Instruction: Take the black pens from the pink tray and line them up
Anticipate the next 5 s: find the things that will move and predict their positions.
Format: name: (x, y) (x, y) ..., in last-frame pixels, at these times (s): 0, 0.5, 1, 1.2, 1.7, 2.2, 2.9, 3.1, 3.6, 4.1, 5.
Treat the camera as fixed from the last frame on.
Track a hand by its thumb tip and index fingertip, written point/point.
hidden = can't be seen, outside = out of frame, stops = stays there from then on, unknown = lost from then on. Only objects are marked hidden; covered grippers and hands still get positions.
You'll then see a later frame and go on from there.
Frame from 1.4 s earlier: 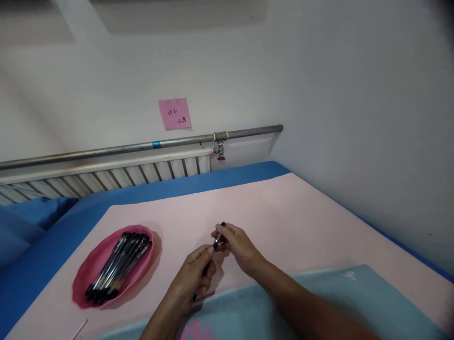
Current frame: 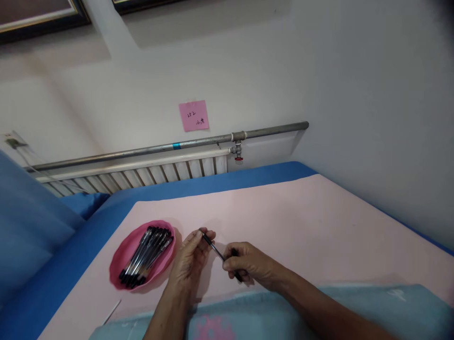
black pen with clear barrel: (221, 257) (218, 252) (218, 253) (218, 251) (218, 252) (216, 254) (219, 247) (219, 252) (220, 263) (183, 267) (177, 280)
thin pen ink refill: hidden hidden hidden hidden hidden hidden hidden hidden (171, 237) (170, 240) (197, 255)
left hand: (201, 231)/(202, 230) (195, 230)/(196, 227) (193, 229)/(194, 226) (193, 229)/(194, 225) (194, 229)/(195, 226) (193, 229)/(194, 225) (188, 231)/(187, 230) (196, 232)/(196, 230) (156, 226)/(151, 234) (152, 227)/(149, 236) (188, 233)/(185, 241)
right hand: (225, 263)/(228, 262) (224, 263)/(225, 261) (224, 253)/(223, 262) (224, 258)/(226, 257) (225, 257)/(222, 262) (224, 262)/(224, 261) (229, 256)/(225, 255) (228, 258)/(223, 258) (228, 268)/(226, 270) (191, 268)/(190, 263) (200, 254)/(197, 256)

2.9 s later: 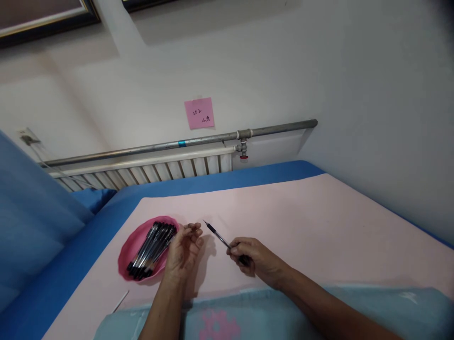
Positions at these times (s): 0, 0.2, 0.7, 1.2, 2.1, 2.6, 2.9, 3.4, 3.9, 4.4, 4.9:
black pen with clear barrel: (225, 243) (225, 247) (225, 258) (189, 262) (184, 273) (184, 273) (184, 273) (184, 273) (192, 263) (185, 274) (184, 273)
thin pen ink refill: hidden hidden (178, 232) (176, 235) (202, 250) (200, 258) (197, 266) stops
black and clear pen cap: hidden hidden hidden hidden hidden hidden hidden (220, 237) (218, 263) (199, 266) (206, 247)
left hand: (194, 227)/(192, 226) (202, 228)/(202, 226) (163, 221)/(158, 228) (159, 222)/(156, 231) (194, 229)/(191, 237) (189, 226)/(193, 231) (190, 226)/(198, 230) (196, 235)/(201, 240) (196, 260)/(196, 253) (187, 271)/(190, 268) (185, 284)/(187, 273)
right hand: (235, 252)/(230, 252) (233, 255)/(228, 255) (233, 265)/(230, 266) (196, 263)/(195, 258) (205, 249)/(202, 252) (207, 246)/(207, 250) (201, 247)/(196, 245) (219, 241)/(214, 244) (223, 269)/(219, 273) (196, 270)/(195, 272) (208, 251)/(201, 237)

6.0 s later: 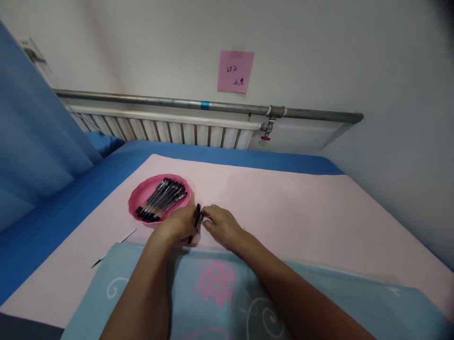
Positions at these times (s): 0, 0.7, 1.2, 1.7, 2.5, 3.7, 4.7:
left hand: (192, 231)/(196, 219) (192, 230)/(197, 218) (191, 230)/(197, 220) (193, 218)/(193, 221) (156, 191)/(157, 189) (190, 181)/(193, 181) (191, 186)/(196, 186)
right hand: (207, 221)/(201, 217) (205, 233)/(199, 216) (203, 226)/(202, 214) (210, 218)/(206, 215) (210, 214)/(205, 213) (204, 216)/(202, 221) (208, 215)/(201, 226)

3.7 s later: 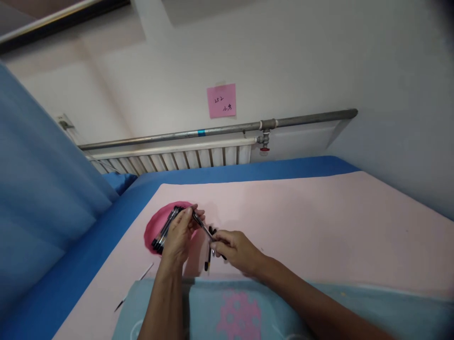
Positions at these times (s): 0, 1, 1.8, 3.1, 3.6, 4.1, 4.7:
black pen with clear barrel: (209, 234) (212, 241) (213, 238) (212, 240) (216, 238) (221, 246) (220, 248)
thin pen ink refill: hidden hidden hidden hidden (191, 215) (178, 222) (193, 225)
left hand: (194, 210)/(199, 208) (196, 216)/(202, 213) (193, 214)/(197, 214) (194, 214)/(198, 214) (185, 213)/(185, 214) (165, 210)/(163, 214) (178, 211)/(176, 216)
right hand: (214, 244)/(213, 249) (216, 243)/(211, 255) (216, 240)/(216, 243) (215, 238)/(212, 246) (218, 240)/(218, 244) (224, 245)/(226, 249) (220, 247)/(220, 233)

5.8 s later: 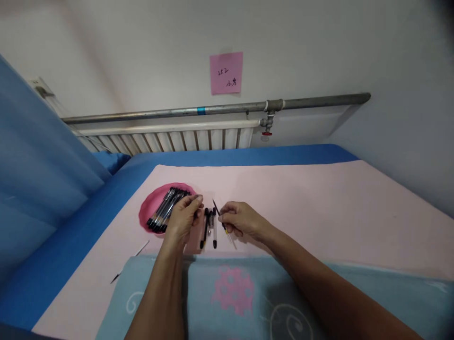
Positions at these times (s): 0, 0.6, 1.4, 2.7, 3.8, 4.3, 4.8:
thin pen ink refill: (223, 222) (217, 235) stops
left hand: (204, 196)/(202, 200) (208, 206)/(210, 200) (217, 210)/(219, 207) (192, 200)/(193, 197) (190, 200)/(192, 196) (190, 200)/(192, 197) (198, 198)/(202, 197)
right hand: (221, 220)/(220, 218) (223, 210)/(221, 212) (223, 218)/(220, 219) (220, 212)/(214, 210) (216, 205)/(213, 206) (227, 234)/(224, 236) (224, 226)/(220, 229)

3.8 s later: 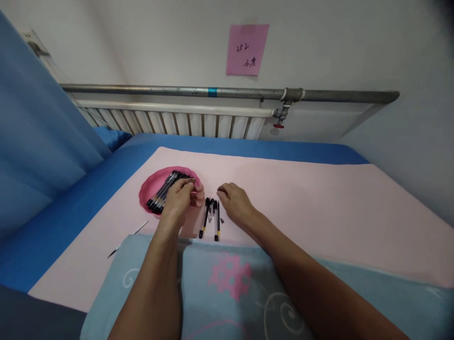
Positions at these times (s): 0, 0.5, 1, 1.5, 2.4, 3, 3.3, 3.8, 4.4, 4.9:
black pen with clear barrel: hidden hidden hidden hidden hidden hidden (177, 175) (227, 201) (237, 222) (239, 218)
black and clear pen cap: hidden hidden (195, 201) (226, 207) (223, 212) stops
left hand: (194, 184)/(197, 180) (195, 184)/(197, 181) (204, 183)/(208, 182) (219, 183)/(217, 177) (161, 180)/(160, 178) (181, 184)/(177, 180) (184, 174)/(181, 171) (221, 183)/(221, 180) (210, 182)/(208, 182) (239, 198)/(235, 203)
right hand: (220, 193)/(216, 194) (229, 222)/(226, 224) (227, 214)/(223, 217) (227, 206)/(227, 203) (227, 203)/(229, 211) (229, 204)/(231, 212) (233, 200)/(232, 207) (231, 211)/(225, 212) (239, 224)/(236, 232) (240, 220)/(240, 230)

